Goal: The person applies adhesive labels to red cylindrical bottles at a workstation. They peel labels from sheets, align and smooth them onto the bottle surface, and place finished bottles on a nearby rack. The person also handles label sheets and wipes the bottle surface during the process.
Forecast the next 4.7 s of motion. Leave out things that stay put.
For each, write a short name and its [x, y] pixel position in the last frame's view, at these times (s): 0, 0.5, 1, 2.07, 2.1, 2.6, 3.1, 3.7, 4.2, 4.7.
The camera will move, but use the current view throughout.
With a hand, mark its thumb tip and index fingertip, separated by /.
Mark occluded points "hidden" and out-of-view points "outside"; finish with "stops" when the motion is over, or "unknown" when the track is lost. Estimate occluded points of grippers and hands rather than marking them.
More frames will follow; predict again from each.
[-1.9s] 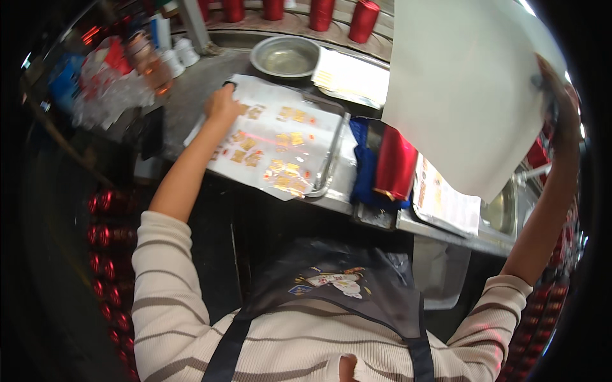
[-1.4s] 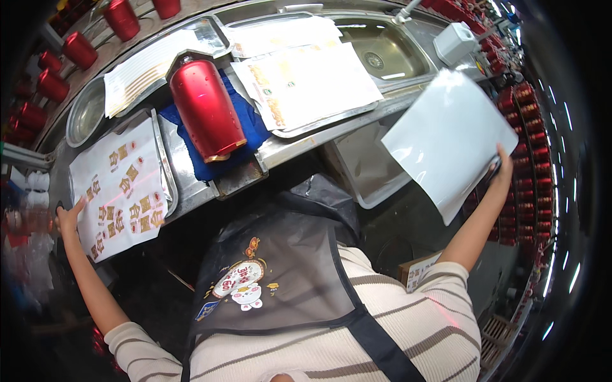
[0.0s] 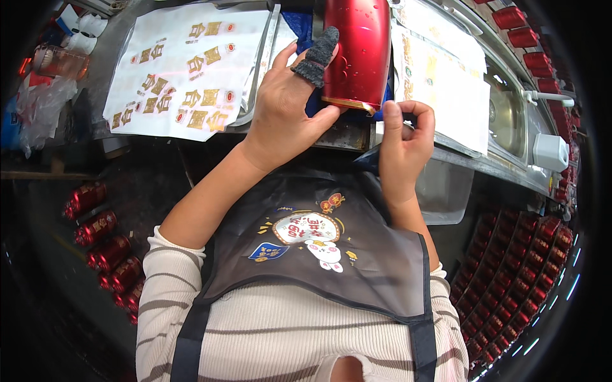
red bottle: [356, 48] [357, 48] [357, 48] [357, 48] [357, 48] [357, 51] [349, 51] [346, 51] [344, 51] [328, 47]
thin gold strip decal: [350, 104] [353, 113] [336, 115] [325, 116] [327, 115] [312, 114] [306, 119] [287, 120] [278, 120] [286, 102]
blue squeegee card: [369, 159] [374, 171] [378, 173] [378, 170] [379, 170] [363, 170] [344, 169] [356, 166] [350, 170] [338, 164]
left hand: [334, 103]/[339, 51] [317, 130]/[320, 99] [310, 135]/[320, 107] [339, 121]/[348, 115] [343, 119]/[351, 114] [323, 98]/[320, 54] [321, 105]/[309, 59] [318, 107]/[302, 56] [313, 143]/[303, 98] [307, 131]/[311, 109]
right hand: [377, 110]/[398, 105] [384, 118]/[399, 111] [379, 107]/[376, 120] [381, 109]/[379, 119] [383, 110]/[381, 119] [337, 107]/[384, 84] [341, 105]/[381, 81] [365, 104]/[379, 81] [355, 108]/[371, 82] [352, 103]/[357, 80]

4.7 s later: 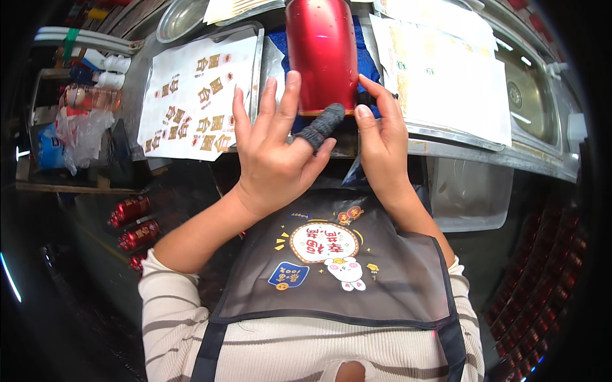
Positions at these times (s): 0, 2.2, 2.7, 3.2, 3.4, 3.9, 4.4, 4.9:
red bottle: [322, 53] [335, 57] [337, 60] [342, 56] [344, 51] stops
thin gold strip decal: [318, 113] [339, 146] [343, 148] [352, 137] [354, 131] [355, 133] stops
blue squeegee card: [354, 174] [463, 53] [472, 53] [482, 99] [434, 96] [405, 86] [400, 107] [402, 110]
square gold seal decal: hidden hidden hidden [425, 42] [355, 56] [355, 48] stops
left hand: [317, 143]/[317, 120] [348, 146]/[290, 56] [357, 150]/[297, 66] [353, 137]/[308, 62] [361, 133]/[312, 53] [351, 66]/[326, 69] [345, 60]/[322, 66] [349, 61]/[326, 61]
right hand: [360, 107]/[363, 81] [438, 24]/[438, 18] [447, 27]/[450, 22] [433, 29]/[435, 13] [370, 35]/[371, 16] [364, 24]/[364, 6] [361, 32]/[389, 21] [367, 35]/[390, 22]

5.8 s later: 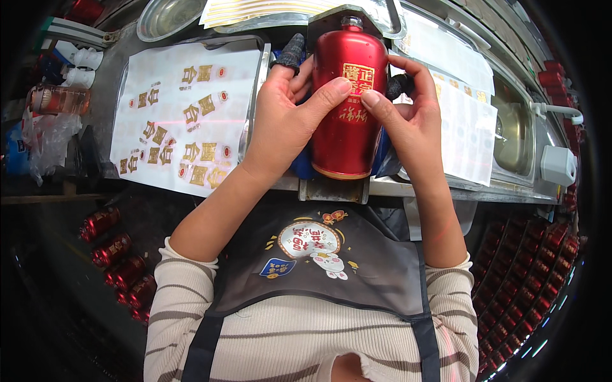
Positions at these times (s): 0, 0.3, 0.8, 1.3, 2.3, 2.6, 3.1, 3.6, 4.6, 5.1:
red bottle: [348, 101] [349, 103] [349, 102] [349, 104] [354, 103] [354, 104] [354, 99] [352, 104] [358, 93] [356, 101]
thin gold strip decal: [340, 175] [341, 178] [341, 177] [342, 180] [352, 179] [352, 180] hidden hidden [358, 172] [346, 173]
blue squeegee card: [387, 164] [386, 164] [386, 165] [386, 169] [441, 95] [382, 45] [328, 181] [346, 162] [399, 185] [430, 179]
left hand: [344, 81]/[323, 72] [345, 84]/[318, 81] [348, 104]/[322, 86] [348, 102]/[326, 78] [355, 125]/[323, 66] [351, 125]/[324, 70] [311, 99]/[320, 67] [329, 114]/[310, 66] [369, 181]/[376, 102] [122, 161]/[118, 175]
right hand: [367, 92]/[390, 61] [364, 94]/[390, 62] [366, 97]/[390, 64] [366, 100]/[392, 66] [449, 91]/[446, 78] [389, 56]/[392, 38] [359, 118]/[354, 106] [369, 142]/[366, 130] [389, 135]/[396, 118] [427, 128]/[427, 110]

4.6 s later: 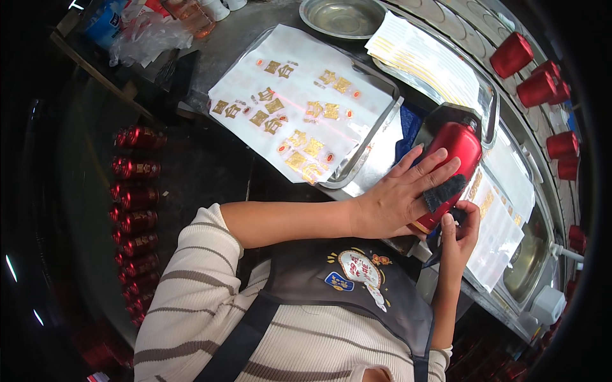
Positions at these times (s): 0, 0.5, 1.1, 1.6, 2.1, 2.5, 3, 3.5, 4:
red bottle: [446, 172] [443, 177] [443, 177] [443, 177] [443, 177] [445, 174] [453, 177] [452, 175] [458, 165]
thin gold strip decal: [421, 227] [415, 223] stops
blue squeegee card: [435, 254] [457, 261] [458, 258] [451, 259] [445, 274] [455, 224] [435, 259] [464, 193] [469, 203]
gold two-character decal: [228, 109] [228, 109] [223, 117] [328, 32] [340, 24] [422, 89] [458, 176] [447, 171] [452, 169]
left hand: [418, 240]/[459, 184] [213, 102]/[198, 111] [210, 106]/[201, 112] [320, 11]/[309, 9] [337, 9]/[327, 1] [383, 57]/[383, 46] [471, 149]/[474, 132] [466, 133]/[470, 117] [437, 182]/[424, 154]
right hand: [448, 213]/[457, 203] [473, 221]/[478, 209] [475, 215]/[479, 202] [468, 224]/[474, 213] [455, 246]/[470, 230] [419, 232]/[456, 193] [445, 219]/[466, 193] [451, 185]/[464, 172] [445, 183]/[468, 146]

